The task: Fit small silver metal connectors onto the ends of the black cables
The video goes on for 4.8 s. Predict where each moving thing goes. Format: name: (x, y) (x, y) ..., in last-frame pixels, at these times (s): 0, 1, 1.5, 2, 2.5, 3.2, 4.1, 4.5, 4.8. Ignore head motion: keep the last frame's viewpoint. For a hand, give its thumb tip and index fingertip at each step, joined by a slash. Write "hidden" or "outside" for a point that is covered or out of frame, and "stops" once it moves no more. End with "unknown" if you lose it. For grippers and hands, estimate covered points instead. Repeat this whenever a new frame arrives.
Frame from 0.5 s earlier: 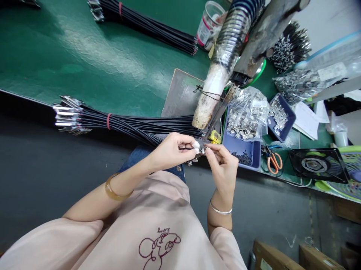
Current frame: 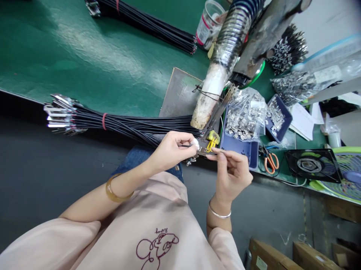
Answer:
bundle of black cables with red band: (123, 124) (123, 124) (123, 124) (125, 132) (137, 115) (131, 114) stops
black cable: (185, 146) (187, 142) (187, 149) (178, 149) (178, 149) hidden hidden hidden hidden
small silver metal connector: (203, 151) (201, 147) (202, 151) (193, 160) (193, 160) hidden hidden hidden hidden
small silver metal connector: hidden hidden hidden hidden hidden (233, 136) (213, 149) (198, 149) (197, 151)
left hand: (196, 149)/(194, 154) (198, 144)/(196, 149) (198, 150)/(196, 158) (155, 128)/(152, 117) (163, 118)/(160, 110) (177, 149)/(169, 153) (192, 147)/(188, 154) (196, 151)/(191, 155) (195, 152)/(186, 159)
right hand: (219, 155)/(222, 151) (206, 148)/(207, 153) (206, 157)/(206, 157) (199, 160)/(197, 162) (250, 180)/(254, 178) (234, 142)/(234, 142) (214, 156)/(214, 155) (199, 153)/(198, 151) (197, 154)/(196, 153)

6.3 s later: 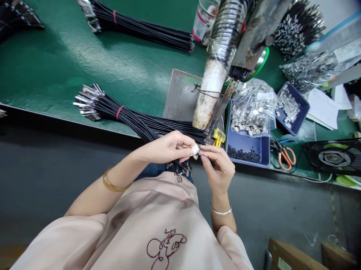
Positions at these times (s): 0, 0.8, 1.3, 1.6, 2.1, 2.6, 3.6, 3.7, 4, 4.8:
black cable: (183, 149) (186, 146) (187, 145) (189, 143) (189, 142) (188, 145) (188, 144) stops
small silver metal connector: (200, 151) (216, 144) (212, 144) (209, 141) (209, 140) (208, 141) stops
left hand: (199, 154)/(188, 160) (201, 150)/(198, 154) (200, 148)/(197, 152) (201, 142)/(196, 149) (201, 142)/(199, 149) (200, 144)/(198, 149) stops
right hand: (202, 156)/(199, 154) (219, 154)/(217, 149) (214, 154)/(215, 152) (208, 152)/(207, 155) (206, 151)/(205, 154) (207, 151)/(205, 155) (208, 150)/(208, 152) stops

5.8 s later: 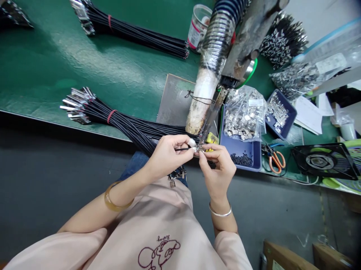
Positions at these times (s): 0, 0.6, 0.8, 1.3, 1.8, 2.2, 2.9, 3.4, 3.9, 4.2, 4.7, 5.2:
black cable: (182, 149) (181, 150) (181, 150) (179, 155) (180, 157) (179, 160) (180, 153) (182, 154) (181, 155) (181, 155) (181, 156) (179, 157)
small silver metal connector: (200, 149) (198, 149) (198, 150) (201, 152) (196, 157) (197, 169) (199, 153) (198, 154) (198, 153) (199, 153) (199, 155) (198, 158)
left hand: (193, 152)/(194, 153) (194, 150)/(195, 152) (193, 152)/(193, 155) (186, 157)/(186, 162) (186, 161)/(184, 164) (190, 170)/(187, 175) (190, 156)/(188, 159) (189, 157)/(187, 160) (189, 157)/(184, 160) (188, 157)/(184, 160) (187, 158)/(186, 161) (191, 158)/(190, 164)
right hand: (201, 154)/(201, 156) (199, 153)/(198, 157) (199, 156)/(200, 159) (203, 157)/(201, 158) (196, 159)/(195, 161) (224, 144)/(224, 146) (206, 156)/(204, 156) (199, 158)/(199, 153) (200, 159)/(201, 154) (199, 159)/(200, 154) (201, 157)/(202, 154) (203, 159)/(201, 158)

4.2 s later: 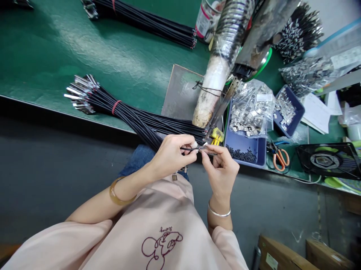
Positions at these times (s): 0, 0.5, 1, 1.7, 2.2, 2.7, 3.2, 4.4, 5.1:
black cable: (186, 149) (186, 149) (184, 151) (186, 143) (186, 143) (181, 155) (182, 154) hidden hidden
black cable: hidden hidden hidden hidden hidden hidden (191, 129) (185, 145) (189, 146)
small silver metal connector: (203, 148) (204, 149) (203, 152) (204, 143) (204, 144) (200, 153) (196, 161) stops
small silver metal connector: hidden hidden hidden hidden hidden hidden hidden (221, 144) (209, 147)
left hand: (193, 151)/(189, 154) (192, 151)/(191, 155) (196, 152)/(196, 157) (200, 144)/(199, 148) (200, 144)/(200, 147) (192, 157)/(191, 160) (185, 126)/(185, 131) (193, 149)/(191, 151) (198, 147)/(199, 152)
right hand: (204, 153)/(205, 148) (206, 151)/(207, 148) (208, 154)/(207, 153) (209, 149)/(209, 151) (209, 148)/(208, 150) (249, 159)/(257, 152) (233, 133)/(235, 137) (223, 150)/(223, 150) (213, 151)/(211, 150)

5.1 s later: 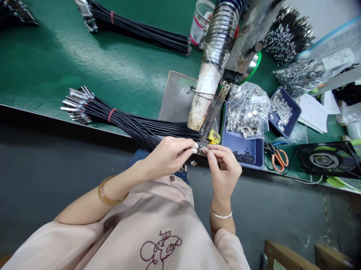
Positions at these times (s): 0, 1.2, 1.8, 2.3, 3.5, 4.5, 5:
black cable: (185, 149) (179, 149) (184, 147) (184, 145) (184, 145) (186, 145) (185, 141)
small silver metal connector: (205, 149) (210, 144) (205, 148) (203, 143) stops
left hand: (194, 149)/(196, 154) (192, 150)/(193, 153) (193, 151)/(193, 154) (196, 145)/(195, 151) stops
right hand: (210, 153)/(207, 153) (216, 154)/(212, 150) (205, 158)/(206, 158) (203, 153)/(203, 155) (200, 153)/(199, 157) (204, 149)/(202, 150) (203, 148)/(202, 148)

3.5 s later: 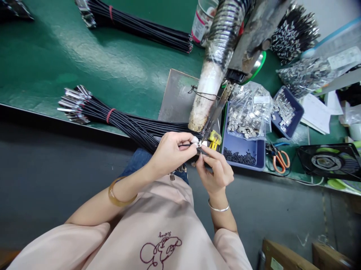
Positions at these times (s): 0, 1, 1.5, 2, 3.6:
black cable: (184, 146) (186, 146) (186, 142) (187, 143) (181, 157)
small silver metal connector: (204, 144) (204, 144) (204, 144) (203, 145) (198, 165)
left hand: (195, 146)/(191, 153) (197, 143)/(195, 152) (196, 145)/(198, 151) (196, 146)/(196, 152) (193, 164)/(188, 170)
right hand: (201, 154)/(200, 159) (205, 150)/(203, 151) (204, 149)/(203, 150) (204, 150)/(203, 152) (256, 149)/(252, 144)

